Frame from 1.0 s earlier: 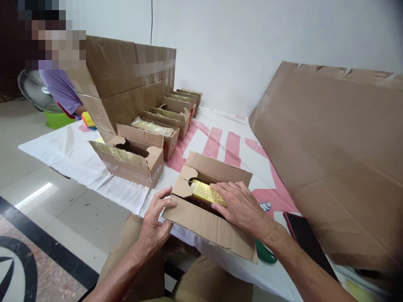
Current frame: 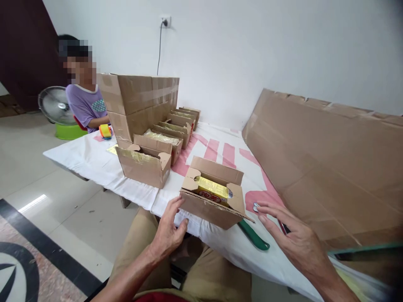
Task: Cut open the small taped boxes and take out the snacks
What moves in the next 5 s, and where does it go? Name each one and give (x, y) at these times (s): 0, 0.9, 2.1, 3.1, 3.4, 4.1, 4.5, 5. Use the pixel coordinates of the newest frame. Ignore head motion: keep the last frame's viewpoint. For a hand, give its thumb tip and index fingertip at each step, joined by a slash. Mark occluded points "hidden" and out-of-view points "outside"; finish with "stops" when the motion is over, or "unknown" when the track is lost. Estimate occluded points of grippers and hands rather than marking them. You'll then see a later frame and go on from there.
yellow snack box: (213, 190) (213, 187) (220, 215) (143, 178) (140, 178) (140, 179) (141, 177) (142, 176)
small open cardboard box with taped flap: (144, 164) (144, 164) (144, 164) (144, 164) (144, 164) (144, 164) (144, 164) (149, 157)
left hand: (182, 220)/(185, 200) (206, 237)/(215, 223) (164, 209)/(169, 191) (133, 179)/(129, 172) (130, 179)/(127, 175) (141, 186)/(137, 187) (142, 185)/(137, 187) (144, 183)/(137, 185)
right hand: (261, 214)/(255, 210) (221, 193)/(216, 184) (229, 226)/(226, 198) (154, 187)/(158, 177) (154, 190)/(155, 190) (157, 196)/(159, 187) (160, 196)/(161, 185) (161, 195)/(161, 184)

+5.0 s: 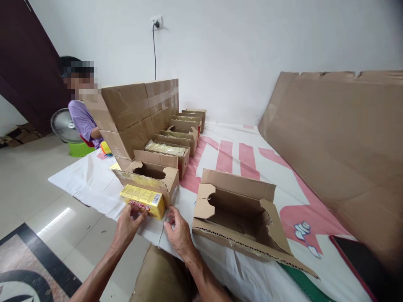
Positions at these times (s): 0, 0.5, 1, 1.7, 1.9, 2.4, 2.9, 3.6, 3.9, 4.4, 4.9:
small open cardboard box with taped flap: (237, 218) (237, 218) (237, 218) (237, 218) (237, 218) (237, 218) (237, 218) (237, 218) (237, 218) (238, 220) (249, 229)
yellow snack box: (143, 201) (147, 197) (150, 191) (154, 181) (154, 181) (155, 184) stops
small open cardboard box with taped flap: (148, 179) (152, 175) (156, 171) (159, 164) (159, 165) stops
left hand: (146, 211)/(139, 213) (150, 205)/(144, 207) (153, 199)/(146, 201) (156, 188)/(151, 189) (156, 188)/(151, 188) (148, 194)/(146, 190) (151, 185)/(140, 179) (174, 228)/(171, 211) (205, 234)/(197, 206) (210, 215)/(198, 200) (202, 220)/(193, 200)
right hand: (168, 224)/(167, 208) (168, 224)/(167, 208) (168, 224)/(167, 208) (168, 222)/(167, 208) (168, 222)/(167, 209) (169, 222)/(167, 208) (169, 222)/(168, 208) outside/(168, 300) outside/(329, 278) (280, 249)/(289, 217) (281, 253)/(299, 217)

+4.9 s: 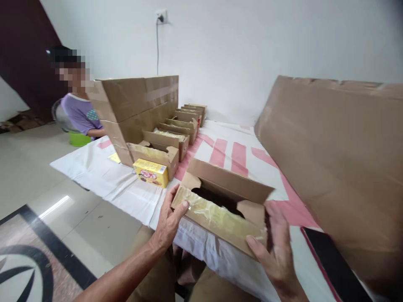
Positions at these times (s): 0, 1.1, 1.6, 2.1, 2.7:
small open cardboard box with taped flap: (224, 210) (137, 184) (134, 180) stops
left hand: (184, 200)/(180, 185) (109, 186)/(106, 180) (116, 189)/(110, 182) (123, 204)/(112, 192) (123, 209)/(112, 195)
right hand: (246, 228)/(266, 202) (159, 204)/(169, 184) (180, 201)/(175, 198) (176, 229)/(168, 227) (190, 228)/(187, 232)

